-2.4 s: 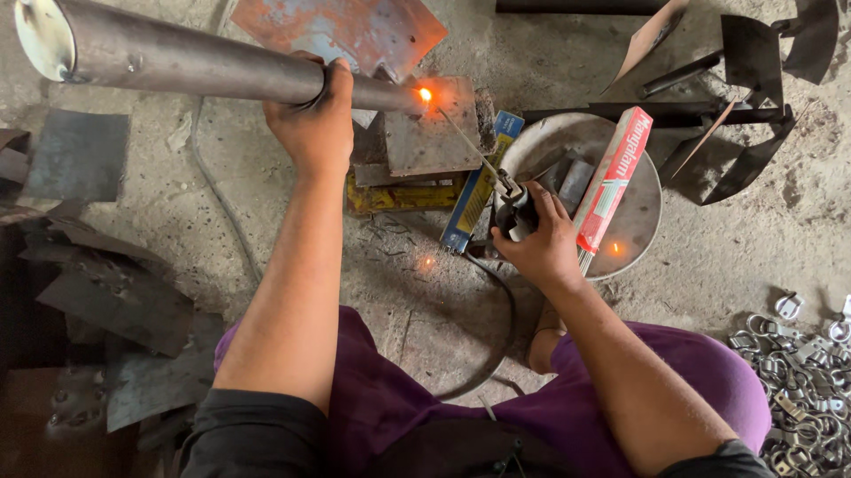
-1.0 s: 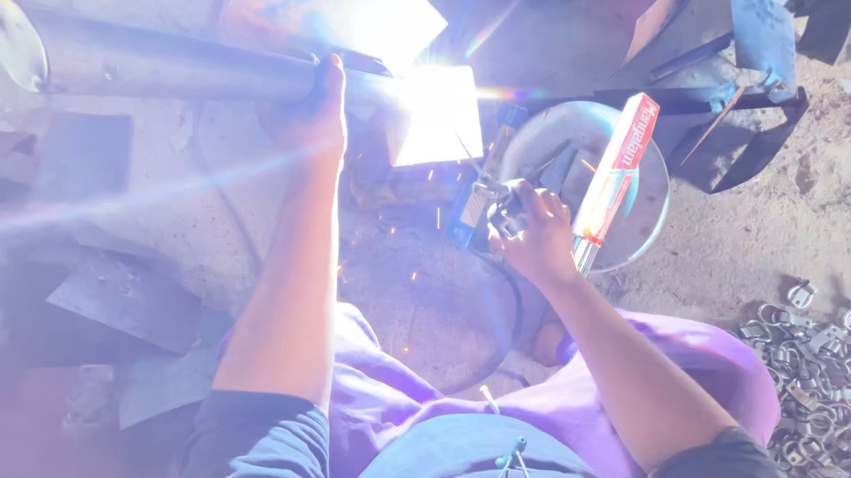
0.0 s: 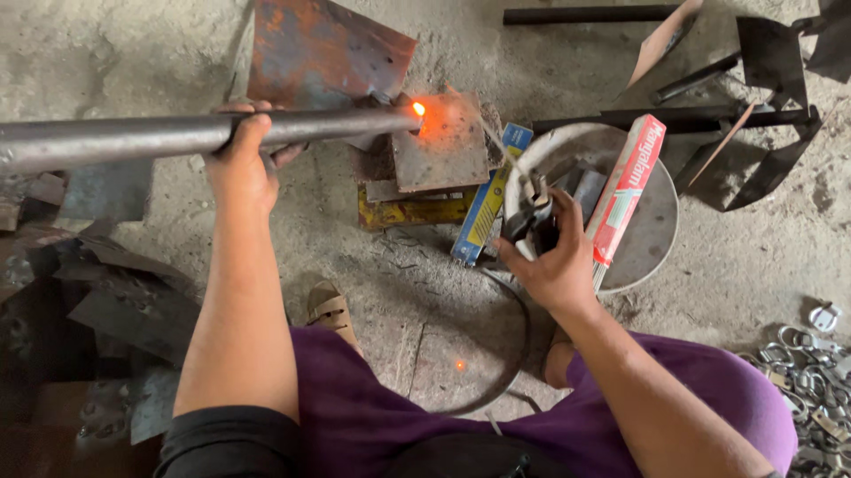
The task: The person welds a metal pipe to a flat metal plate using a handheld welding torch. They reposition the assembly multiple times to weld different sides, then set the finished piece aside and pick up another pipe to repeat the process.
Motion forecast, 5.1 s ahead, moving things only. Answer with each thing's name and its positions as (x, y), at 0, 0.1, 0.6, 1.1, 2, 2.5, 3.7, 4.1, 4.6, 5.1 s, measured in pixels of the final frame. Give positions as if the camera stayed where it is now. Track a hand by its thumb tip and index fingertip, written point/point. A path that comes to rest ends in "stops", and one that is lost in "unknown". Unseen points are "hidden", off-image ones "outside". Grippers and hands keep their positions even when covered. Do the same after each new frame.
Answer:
black welding torch with electrode: (535, 222) (525, 230) (484, 256) (482, 254) (488, 251) (499, 244) (485, 253) (477, 259) (478, 254) (484, 249)
left hand: (265, 119)/(243, 111) (265, 128)/(243, 119) (260, 136)/(237, 125) (257, 135)/(235, 122) (272, 130)/(247, 120) (268, 128)/(245, 118) (266, 128)/(244, 117) (266, 129)/(242, 118) (268, 127)/(245, 117) (289, 116)/(268, 108)
right hand: (498, 242)/(546, 191) (493, 253)/(535, 198) (472, 278)/(483, 226) (470, 275)/(482, 224) (472, 273)/(488, 223) (476, 265)/(502, 217) (473, 274)/(487, 224) (470, 280)/(477, 234) (471, 277)/(478, 228) (471, 270)/(487, 223)

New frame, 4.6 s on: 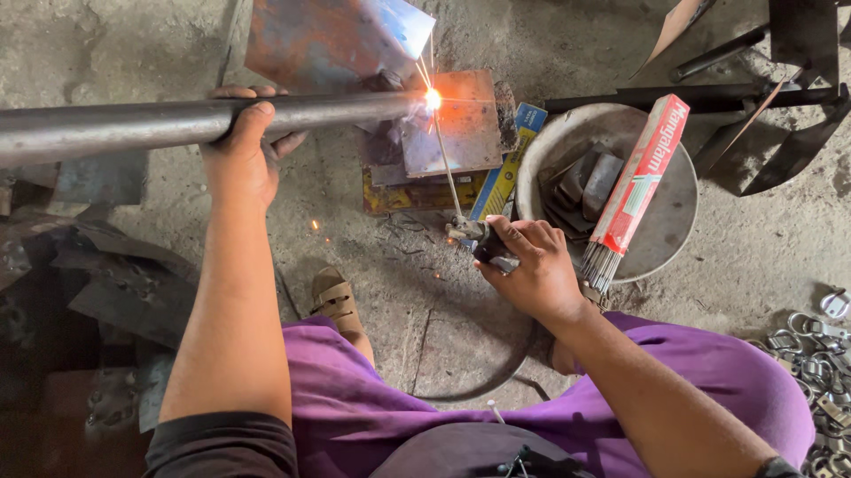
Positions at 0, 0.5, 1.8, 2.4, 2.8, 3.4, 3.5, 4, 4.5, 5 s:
black welding torch with electrode: (489, 243) (495, 238) (485, 235) (485, 230) (487, 231) (491, 228) (510, 221) (472, 240) (576, 186) (504, 216)
left hand: (270, 109)/(245, 98) (291, 97)/(268, 88) (239, 119)/(226, 115) (242, 121)/(227, 115) (242, 122)/(230, 116) (242, 121)/(228, 114) (243, 121)/(227, 114) (250, 121)/(233, 113) stops
right hand: (481, 265)/(490, 216) (482, 259)/(499, 211) (479, 254)/(491, 208) (476, 248)/(488, 201) (477, 250)/(495, 204) (477, 248)/(495, 201) (485, 236)/(510, 198) (469, 253)/(480, 216) (539, 186)/(574, 156) (488, 232)/(507, 185)

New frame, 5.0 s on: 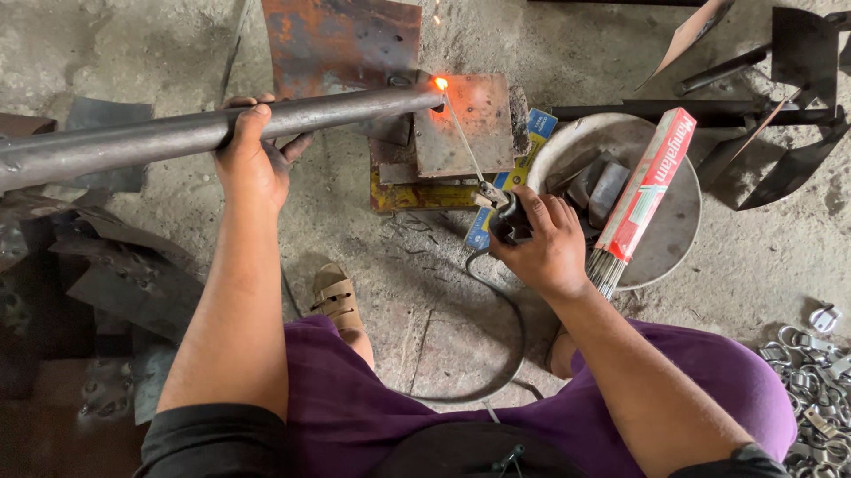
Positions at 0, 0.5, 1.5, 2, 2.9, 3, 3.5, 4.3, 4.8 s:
metal pipe with rusty plate blade: (308, 114) (307, 113) (308, 113) (308, 113) (291, 103) (317, 111) (495, 189) (503, 194) (503, 195)
black welding torch with electrode: (511, 219) (512, 221) (523, 213) (521, 213) (634, 172) (651, 168) (640, 192) (580, 196) (572, 197)
left hand: (263, 112)/(246, 103) (263, 111)/(248, 104) (264, 111)/(248, 103) (262, 111)/(247, 104) (357, 104)/(333, 81) (409, 124)/(395, 100) (502, 244)/(513, 236) (522, 266)/(546, 271) (518, 271)/(528, 273)
right hand: (493, 235)/(515, 189) (496, 237)/(518, 189) (498, 227)/(532, 181) (500, 232)/(532, 182) (605, 177)/(647, 142) (611, 188)/(656, 144) (596, 215)/(657, 158) (546, 223)/(592, 159) (544, 221)/(587, 162)

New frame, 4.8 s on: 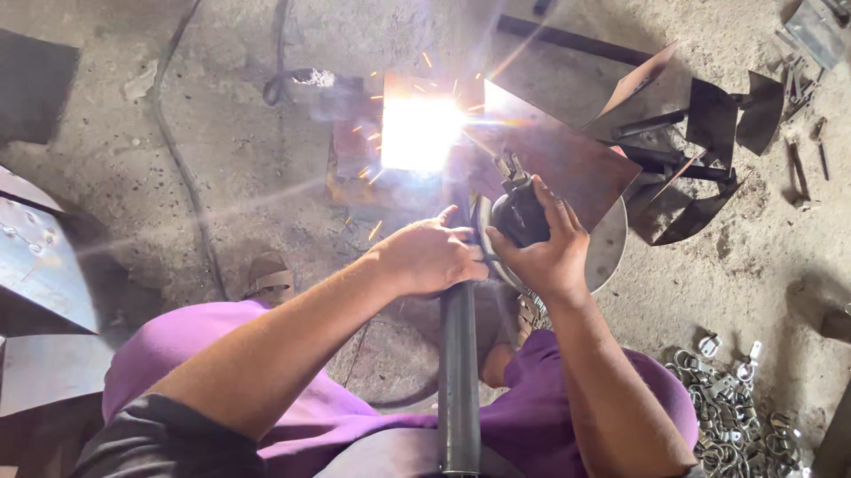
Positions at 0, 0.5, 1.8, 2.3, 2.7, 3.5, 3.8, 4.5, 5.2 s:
metal pipe with rusty plate blade: (456, 202) (456, 204) (456, 202) (452, 201) (450, 197) (447, 196) (444, 193) (438, 190) (438, 191)
left hand: (464, 276)/(472, 279) (464, 274)/(471, 278) (458, 276)/(464, 278) (456, 273)/(462, 271) (454, 271)/(463, 267) (445, 273)/(457, 267) (442, 272)/(458, 266) (430, 274)/(450, 258) (427, 278)/(448, 260)

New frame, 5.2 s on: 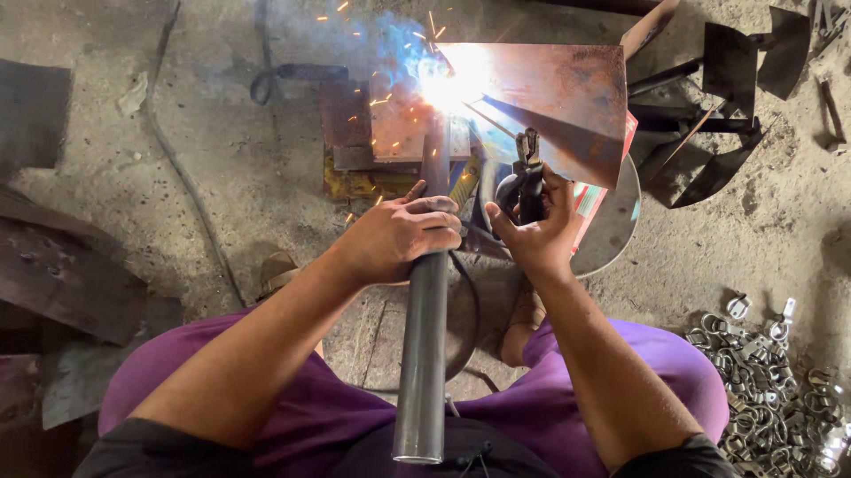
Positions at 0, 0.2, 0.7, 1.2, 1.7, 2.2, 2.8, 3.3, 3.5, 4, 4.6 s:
metal pipe with rusty plate blade: (437, 175) (437, 175) (437, 177) (437, 174) (429, 167) (430, 109) outside (745, 102) stops
black welding torch with electrode: (527, 186) (527, 185) (527, 187) (523, 186) (608, 173) (728, 217) (839, 294) (781, 252) (745, 226) (599, 154) hidden
left hand: (434, 265)/(454, 245) (437, 262)/(454, 244) (439, 267)/(456, 245) (443, 261)/(457, 243) (431, 245)/(447, 225) (401, 122)/(394, 106) outside (442, 152)/(434, 114) (289, 138)/(268, 118) (163, 158)/(109, 170) (4, 381)/outside
right hand: (489, 205)/(536, 169) (491, 207)/(531, 171) (490, 204)/(534, 169) (487, 207)/(529, 172) (568, 192)/(623, 154) (735, 209)/(752, 187) outside (828, 242)/(807, 238) (824, 220)/(771, 210) (622, 116)/(616, 118) (544, 71)/(536, 71)

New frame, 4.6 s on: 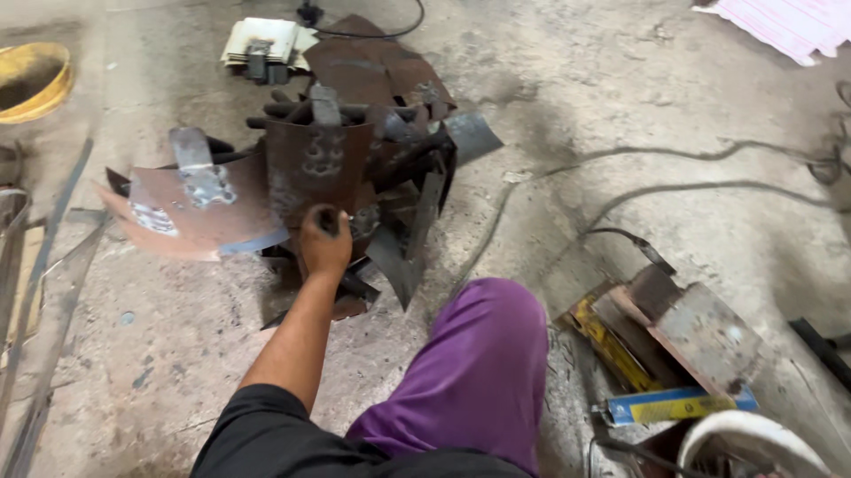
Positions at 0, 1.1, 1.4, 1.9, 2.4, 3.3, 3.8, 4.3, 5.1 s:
metal pipe with spot-welded plate blade: (316, 162) (320, 173) (323, 163) (385, 131) (615, 214) (654, 281) (686, 244) (690, 274) (661, 348)
left hand: (343, 208)/(331, 204) (309, 195)/(285, 185) (305, 175)/(290, 163) (343, 145)/(327, 131) (588, 215)/(571, 194) (632, 339)/(627, 335) (641, 278)/(651, 256) (646, 296)/(660, 287) (612, 362)/(620, 334)
right hand: (808, 407)/(794, 400) (778, 413)/(770, 411) (793, 421)/(788, 421) outside outside outside outside outside outside

